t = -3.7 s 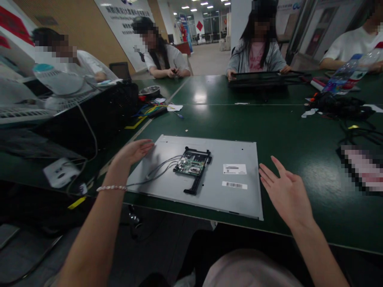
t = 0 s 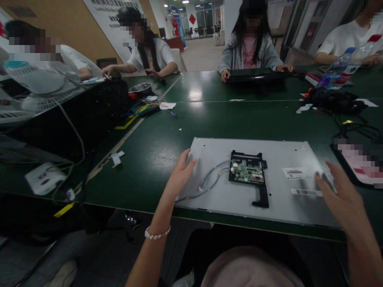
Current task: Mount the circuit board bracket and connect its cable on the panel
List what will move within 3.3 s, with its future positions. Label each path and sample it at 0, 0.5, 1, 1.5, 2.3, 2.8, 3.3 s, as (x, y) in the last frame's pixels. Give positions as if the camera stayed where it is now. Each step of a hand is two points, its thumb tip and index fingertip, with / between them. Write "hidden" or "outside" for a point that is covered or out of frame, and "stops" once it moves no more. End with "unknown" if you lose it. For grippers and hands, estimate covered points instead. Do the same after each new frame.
black bracket with green circuit board: (248, 172) (257, 168) (260, 164) (258, 167) (255, 166) (257, 164) (260, 167)
left hand: (196, 160)/(194, 151) (242, 177)/(248, 162) (244, 171)/(244, 155) (208, 166)/(204, 155) (205, 166)/(202, 156) (209, 164)/(206, 154) (241, 171)/(238, 153)

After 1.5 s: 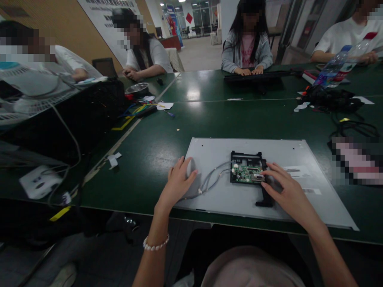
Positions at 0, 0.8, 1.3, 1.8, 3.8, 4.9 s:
black bracket with green circuit board: (248, 172) (246, 172) (248, 169) (250, 172) (253, 170) (260, 167)
small white tape strip: (117, 155) (117, 155) (117, 155) (117, 155) hidden (249, 149)
left hand: (196, 172)/(193, 160) (194, 171)/(192, 160) (198, 169)/(196, 158) (230, 177)/(228, 158) (188, 141)/(188, 145) (250, 151)/(248, 154)
right hand: (265, 184)/(261, 175) (263, 182)/(260, 174) (264, 177)/(262, 172) (266, 184)/(265, 168) (268, 182)/(266, 167) (276, 177)/(273, 163)

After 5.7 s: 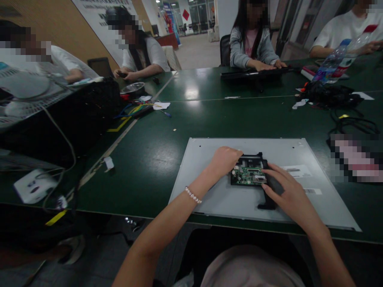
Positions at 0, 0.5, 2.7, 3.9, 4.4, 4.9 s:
small white tape strip: (241, 151) hidden (234, 157) stops
white tape strip: (109, 163) (109, 163) (121, 167) (201, 184) (205, 188) (203, 182)
left hand: (237, 157)/(237, 159) (240, 153)/(241, 156) (125, 173)/(129, 172) (192, 212)/(194, 197) (193, 204)/(197, 189) (199, 198)/(205, 188)
right hand: (265, 185)/(263, 172) (266, 182)/(264, 169) (263, 196)/(260, 181) (204, 208)/(198, 203) (208, 207)/(201, 204) (211, 206)/(204, 203)

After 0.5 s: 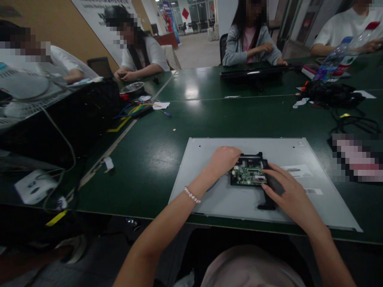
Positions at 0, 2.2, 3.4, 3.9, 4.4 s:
black bracket with green circuit board: (248, 174) (245, 181) stops
white tape strip: (108, 163) (115, 171) (197, 191) (200, 193) (200, 186)
left hand: (239, 155)/(239, 158) (120, 176)/(125, 175) (189, 216)/(191, 201) (191, 208)/(195, 193) (197, 202)/(203, 191)
right hand: (265, 186)/(263, 172) (262, 201)/(259, 184) (202, 213)/(195, 208) (206, 211)/(199, 208) (209, 210)/(201, 207)

